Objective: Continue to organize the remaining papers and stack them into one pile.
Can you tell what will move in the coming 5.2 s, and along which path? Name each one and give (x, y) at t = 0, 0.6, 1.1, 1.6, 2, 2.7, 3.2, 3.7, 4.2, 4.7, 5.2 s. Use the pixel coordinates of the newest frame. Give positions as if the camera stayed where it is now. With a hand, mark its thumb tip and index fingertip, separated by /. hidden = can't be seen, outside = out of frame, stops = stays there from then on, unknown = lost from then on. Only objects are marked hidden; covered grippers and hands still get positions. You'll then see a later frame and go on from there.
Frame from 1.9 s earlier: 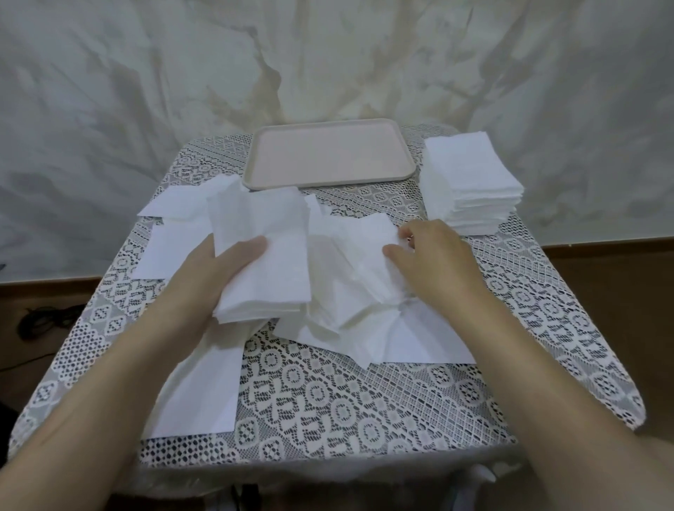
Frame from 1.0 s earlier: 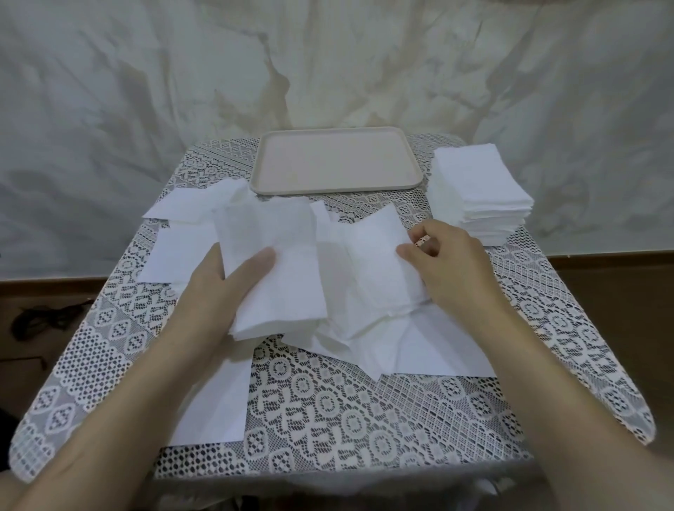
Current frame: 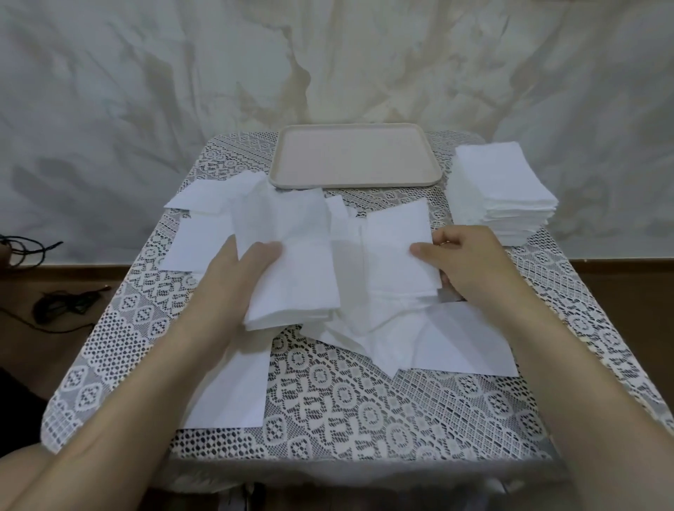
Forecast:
small stack of white paper napkins: (289, 256) (283, 252) (290, 268) (315, 264) (322, 258) (323, 260) (326, 261) (312, 252) (310, 264) (283, 255) (290, 252)
white paper napkin: (400, 249) (354, 237) (346, 253) (341, 252) (345, 247) (354, 249) (338, 258) hidden hidden hidden hidden
left hand: (276, 242)/(280, 235) (279, 224)/(286, 218) (293, 220)/(307, 225) (295, 235)/(308, 228) (294, 223)/(303, 221) (289, 242)/(286, 215) (297, 226)/(288, 209) (284, 251)/(298, 215) (310, 242)/(310, 227) (289, 245)/(281, 231) (290, 237)/(294, 236)
right hand: (411, 247)/(427, 262) (370, 233)/(388, 260) (364, 250)/(381, 265) (358, 251)/(375, 275) (359, 244)/(381, 264) (374, 250)/(387, 259) (348, 254)/(375, 275) (333, 248)/(346, 226) (334, 256)/(318, 236) (413, 251)/(396, 244) (415, 254)/(419, 253)

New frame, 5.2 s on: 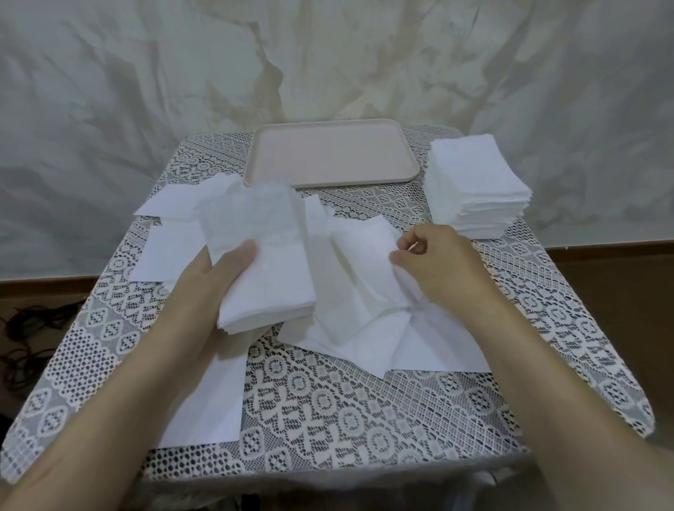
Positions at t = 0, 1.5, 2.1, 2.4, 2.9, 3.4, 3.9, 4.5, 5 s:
small stack of white paper napkins: (261, 256) (256, 255) (263, 256) (263, 254) (266, 249) (284, 260) (283, 259) (300, 263) (306, 263)
thin bunch of white paper napkins: (374, 260) (397, 245) (387, 256) (387, 258) (349, 244) (348, 251) (348, 245) (346, 252) (337, 253)
left hand: (259, 241)/(265, 239) (245, 243)/(259, 234) (256, 244)/(268, 239) (256, 243)/(268, 232) (280, 239)/(274, 223) (274, 238)/(279, 224) (269, 237)/(285, 226) (279, 242)/(289, 228) (284, 247)/(285, 227)
right hand: (393, 252)/(397, 250) (413, 239)/(408, 248) (400, 252)/(407, 243) (395, 245)/(404, 255) (366, 234)/(362, 217) (356, 237)/(363, 242) (365, 232)/(364, 239) (355, 237)/(355, 240) (351, 237)/(370, 251)

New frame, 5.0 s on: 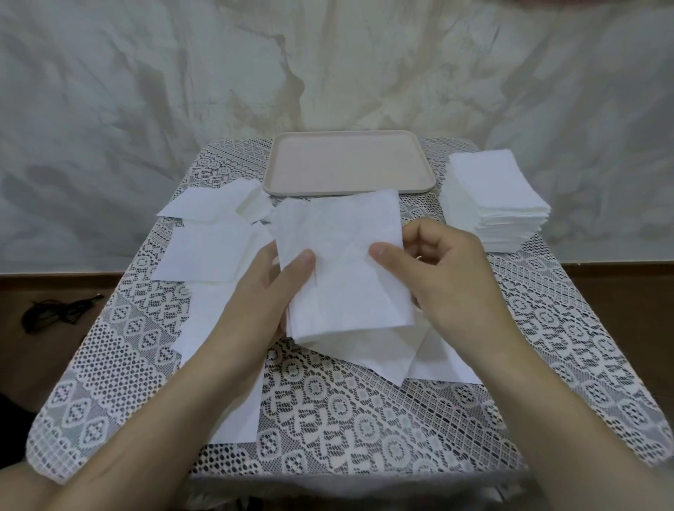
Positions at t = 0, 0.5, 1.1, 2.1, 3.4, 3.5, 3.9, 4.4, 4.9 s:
small stack of white paper napkins: (326, 270) (331, 270) (333, 273) (321, 273) (271, 263) (272, 261) (274, 265) (272, 261) (276, 259)
thin bunch of white paper napkins: (358, 261) (347, 265) (338, 271) hidden hidden hidden hidden hidden hidden
fanned bunch of white paper napkins: hidden hidden hidden hidden (365, 286) (365, 286) (374, 283) (377, 281) (381, 283)
left hand: (308, 254)/(307, 234) (310, 253)/(307, 234) (319, 268)/(312, 237) (308, 261)/(310, 237) (269, 256)/(273, 237) (270, 256)/(273, 237) (272, 255)/(277, 238) (267, 250)/(275, 236) (273, 251)/(281, 236)
right hand: (372, 247)/(391, 261) (361, 245)/(386, 261) (355, 254)/(375, 269) (345, 267)/(346, 267) (375, 292)/(393, 285) (372, 288)/(392, 283) (386, 280)/(402, 285) (398, 275)/(409, 281) (396, 274)/(414, 283)

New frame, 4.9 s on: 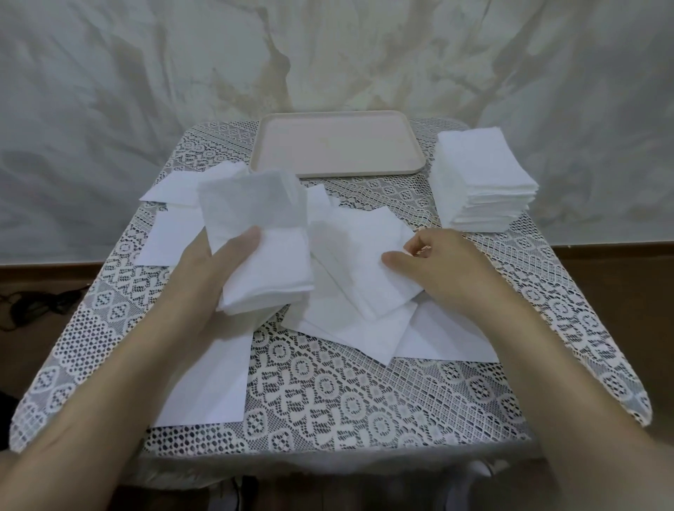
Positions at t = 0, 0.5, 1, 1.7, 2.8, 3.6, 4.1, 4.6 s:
small stack of white paper napkins: (260, 240) (257, 236) (258, 236) (250, 231) (265, 236) stops
fanned bunch of white paper napkins: (369, 263) (375, 250) (378, 291) (383, 258) (396, 233) (390, 239) (408, 262) (399, 255)
left hand: (256, 231)/(265, 217) (252, 224)/(259, 215) (253, 224)/(261, 217) (241, 217)/(250, 211) (258, 224)/(265, 212) stops
right hand: (383, 254)/(402, 263) (390, 250)/(389, 250) (369, 288)/(387, 294) (403, 249)/(403, 249) (416, 233)/(412, 231) (400, 238)/(403, 226) (408, 241)/(412, 241) (401, 227)/(411, 232)

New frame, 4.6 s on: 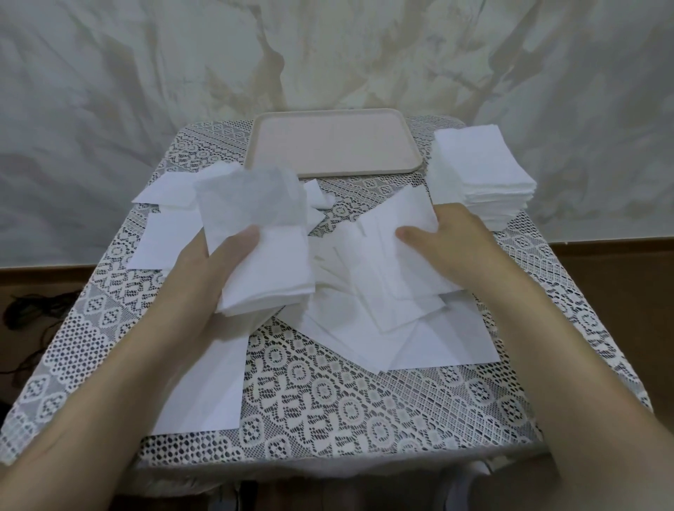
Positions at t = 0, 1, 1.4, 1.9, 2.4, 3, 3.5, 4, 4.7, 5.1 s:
small stack of white paper napkins: (259, 239) (252, 228) (269, 246) (258, 228) (296, 246) (305, 247) (311, 247) (312, 245) (277, 219) (274, 217)
fanned bunch of white paper napkins: (396, 256) (390, 281) (393, 279) (349, 229) (335, 236) (337, 243) (324, 243) (316, 243) hidden hidden
left hand: (252, 226)/(260, 215) (244, 226)/(266, 242) (263, 231)/(263, 215) (279, 212)/(284, 194) (267, 210)/(285, 206) (279, 220)/(282, 206) (284, 230)/(286, 208) (282, 223)/(287, 203) (248, 211)/(257, 202) (250, 215)/(244, 196)
right hand: (398, 227)/(408, 232) (380, 268)/(397, 270) (390, 263)/(396, 262) (363, 211)/(358, 196) (344, 213)/(342, 200) (358, 223)/(360, 220) (354, 221)/(360, 234) (348, 216)/(362, 229) (311, 243)/(318, 243) (302, 256)/(310, 251)

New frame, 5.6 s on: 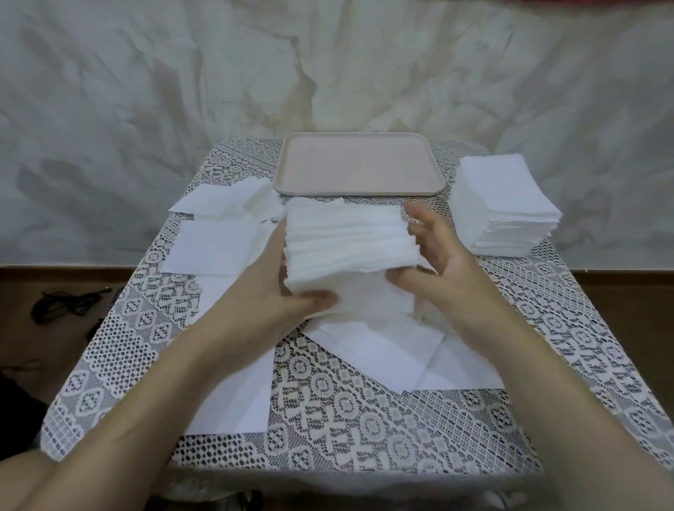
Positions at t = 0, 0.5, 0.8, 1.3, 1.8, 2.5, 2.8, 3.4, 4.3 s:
small stack of white paper napkins: (348, 251) (346, 257) (345, 301) (353, 309) (357, 289) (340, 312) (326, 303) (336, 302) (335, 291)
left hand: (334, 300)/(317, 216) (342, 320)/(337, 235) (340, 368)/(314, 256) (339, 362)/(322, 262) (349, 325)/(317, 253) (320, 287)/(320, 232) (325, 271)/(331, 239) (323, 260)/(340, 254) (310, 229)/(325, 228)
right hand: (385, 276)/(401, 207) (341, 311)/(372, 234) (348, 360)/(370, 259) (354, 368)/(376, 277) (353, 336)/(376, 266) (356, 297)/(371, 226) (347, 290)/(342, 270) (355, 285)/(345, 272) (346, 264)/(339, 253)

